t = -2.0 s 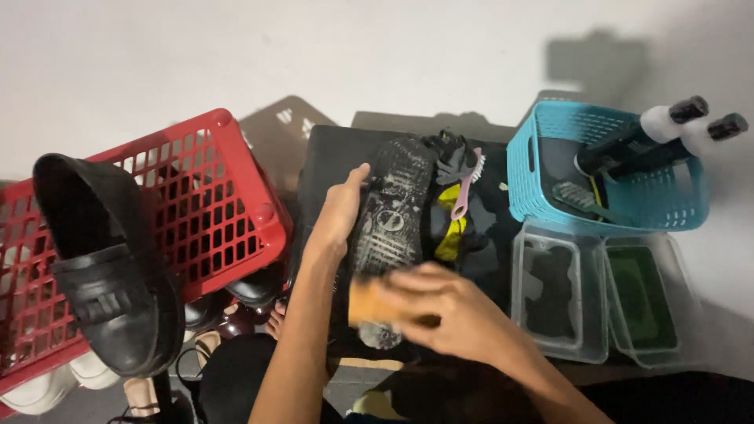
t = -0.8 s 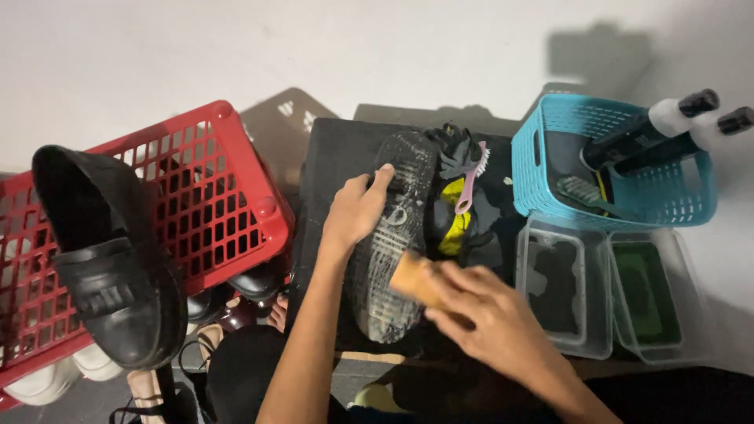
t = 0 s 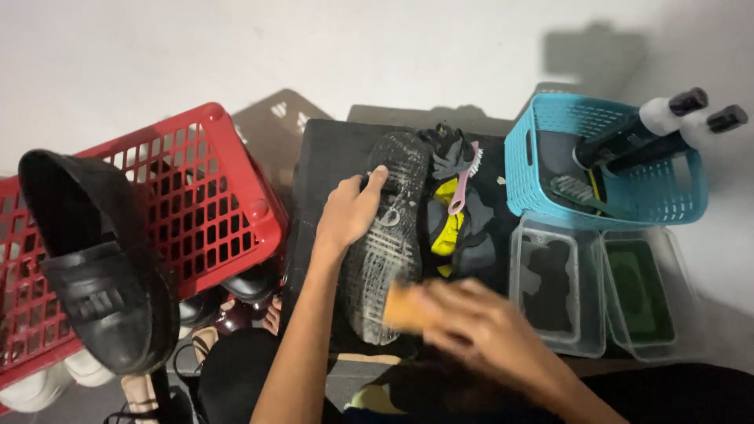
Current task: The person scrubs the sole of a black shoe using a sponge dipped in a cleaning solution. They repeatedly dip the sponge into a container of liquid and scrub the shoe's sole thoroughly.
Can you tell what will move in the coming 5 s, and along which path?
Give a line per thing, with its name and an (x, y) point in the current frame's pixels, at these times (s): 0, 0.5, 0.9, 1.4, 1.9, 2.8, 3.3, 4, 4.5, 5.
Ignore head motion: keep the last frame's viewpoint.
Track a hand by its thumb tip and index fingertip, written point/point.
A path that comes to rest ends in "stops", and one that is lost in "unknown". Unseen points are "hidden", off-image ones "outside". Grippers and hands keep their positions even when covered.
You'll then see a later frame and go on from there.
wooden scrub brush: (418, 310) (416, 272) (424, 245) (423, 173) (402, 172) (409, 134) (418, 128) (414, 191) (416, 174) (404, 201)
left hand: (382, 167)/(363, 204) (377, 163)/(363, 205) (352, 151)/(356, 178) (351, 148)/(358, 179) (337, 141)/(368, 177) (334, 143)/(366, 180) (329, 141)/(364, 179) (344, 147)/(359, 183) (352, 136)/(357, 181) (333, 140)/(364, 178)
right hand: (427, 332)/(413, 292) (417, 302)/(421, 260) (421, 277)/(429, 232) (422, 199)/(421, 165) (406, 198)/(396, 161) (410, 156)/(418, 156) (419, 148)/(415, 139) (418, 218)/(401, 177) (419, 202)/(405, 171) (405, 222)/(401, 200)

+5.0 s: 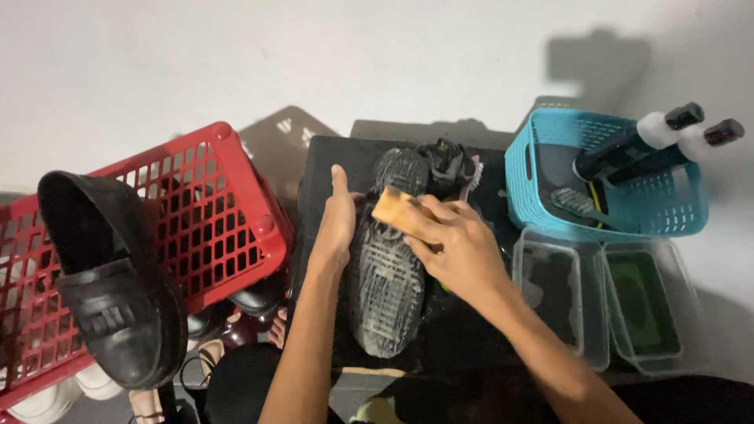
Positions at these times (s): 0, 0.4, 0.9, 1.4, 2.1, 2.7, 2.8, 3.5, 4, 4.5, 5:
wooden scrub brush: (406, 218) (395, 225) (399, 235) (417, 272) (429, 237) (401, 238) (406, 228) (398, 230) (397, 223) (389, 294) (405, 281)
left hand: (336, 161)/(367, 195) (338, 162)/(373, 194) (341, 165)/(371, 196) (385, 189)/(369, 202) (383, 189)/(371, 202) (360, 170)/(366, 200) (361, 165)/(364, 195) (344, 162)/(370, 197) (340, 163)/(372, 196) (341, 164)/(370, 195) (378, 183)/(373, 215)
right hand: (407, 238)/(403, 217) (398, 247)/(388, 229) (407, 261)/(396, 241) (412, 302)/(413, 274) (418, 259)/(424, 236) (398, 263)/(395, 238) (403, 254)/(405, 234) (397, 251)/(395, 230) (388, 246)/(393, 229) (401, 322)/(381, 293) (415, 306)/(404, 270)

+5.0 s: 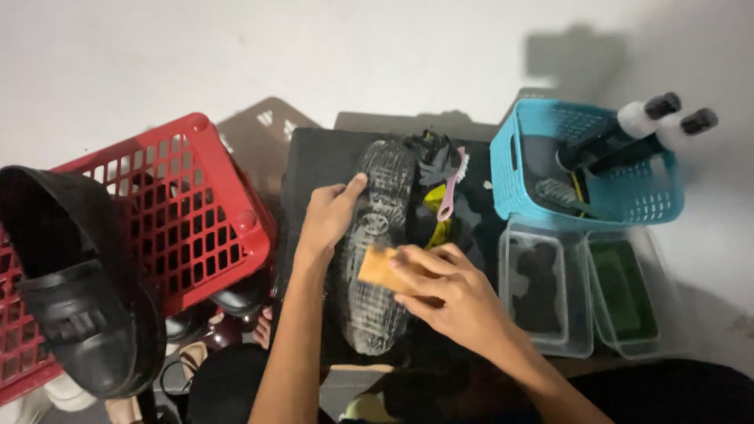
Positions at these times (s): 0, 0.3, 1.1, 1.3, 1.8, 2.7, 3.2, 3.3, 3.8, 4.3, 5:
wooden scrub brush: (392, 272) (393, 300) (380, 315) (401, 333) (421, 301) (411, 290) (403, 324) (412, 280) (387, 325) (381, 308) (379, 280)
left hand: (363, 174)/(358, 207) (357, 171)/(345, 205) (365, 174)/(336, 204) (366, 173)/(341, 208) (365, 176)/(348, 215) (360, 176)/(350, 193) (365, 172)/(340, 211) (367, 173)/(343, 212) stops
right hand: (402, 298)/(390, 261) (401, 324)/(391, 292) (395, 331)/(373, 306) (416, 345)/(394, 329) (427, 324)/(421, 294) (415, 317)/(414, 283) (419, 346)/(404, 345) (428, 307)/(409, 303) (402, 346)/(385, 330) (401, 336)/(384, 314) (394, 310)/(386, 287)

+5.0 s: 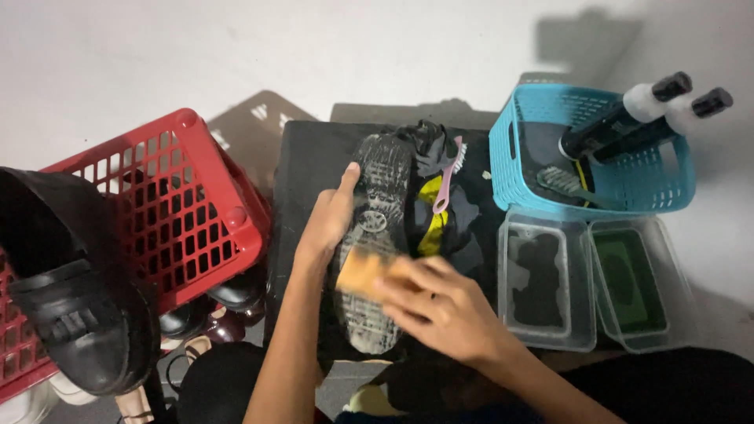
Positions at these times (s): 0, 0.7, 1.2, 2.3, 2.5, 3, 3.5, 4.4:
wooden scrub brush: (371, 276) (370, 340) (407, 264) (433, 259) (443, 218) (384, 189) (374, 170) (376, 153)
left hand: (356, 162)/(338, 204) (358, 165)/(334, 206) (360, 162)/(331, 205) (357, 162)/(328, 211) (359, 164)/(331, 212) (327, 159)/(345, 184) (330, 175)/(334, 196) (330, 194)/(348, 216)
right hand: (387, 306)/(378, 283) (397, 354)/(370, 344) (419, 293)/(413, 247) (445, 283)/(442, 238) (453, 246)/(459, 203) (388, 211)/(377, 174) (380, 197)/(367, 168) (377, 180)/(374, 163)

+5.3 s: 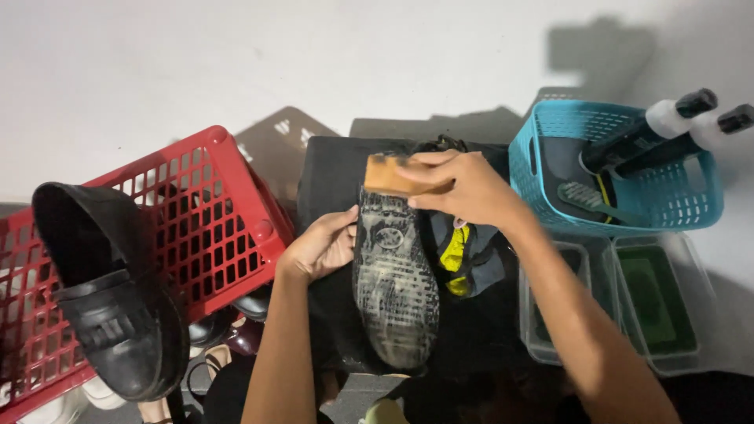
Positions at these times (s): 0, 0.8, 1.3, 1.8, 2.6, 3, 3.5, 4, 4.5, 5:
wooden scrub brush: (402, 175) (415, 193) (418, 232) (416, 255) (407, 327) (626, 281) (659, 296) (647, 293) (648, 295) (681, 282)
left hand: (353, 214)/(363, 225) (350, 217)/(361, 226) (362, 211)/(374, 215) (355, 214)/(367, 219) (358, 214)/(352, 229) (345, 198)/(349, 222) (356, 202)/(351, 225) (364, 199)/(347, 224) (367, 202)/(378, 220) (358, 207)/(373, 218)
right hand: (407, 201)/(396, 170) (422, 221)/(415, 192) (431, 262)/(415, 237) (427, 284)/(412, 251) (434, 351)/(402, 319) (629, 318)/(630, 277) (642, 299)/(681, 286) (632, 300)/(668, 284) (633, 302)/(664, 288) (666, 303)/(714, 276)

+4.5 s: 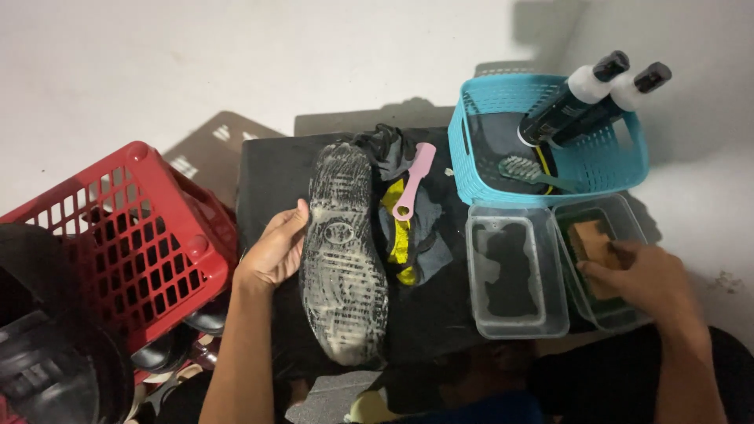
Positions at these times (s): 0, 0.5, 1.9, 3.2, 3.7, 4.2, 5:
wooden scrub brush: (596, 257) (623, 241) (339, 339) (341, 241) (345, 289) (349, 318) (350, 354)
left hand: (307, 201)/(322, 218) (299, 207)/(319, 215) (306, 203)/(314, 223) (311, 203)/(316, 224) (312, 204)/(321, 225) (307, 202)/(295, 231) (313, 204)/(323, 219)
right hand: (582, 266)/(611, 248) (610, 263)/(652, 231) (352, 359)/(333, 320) (345, 269)/(346, 231) (354, 331)/(350, 285) (356, 348)/(351, 299) (362, 378)/(344, 333)

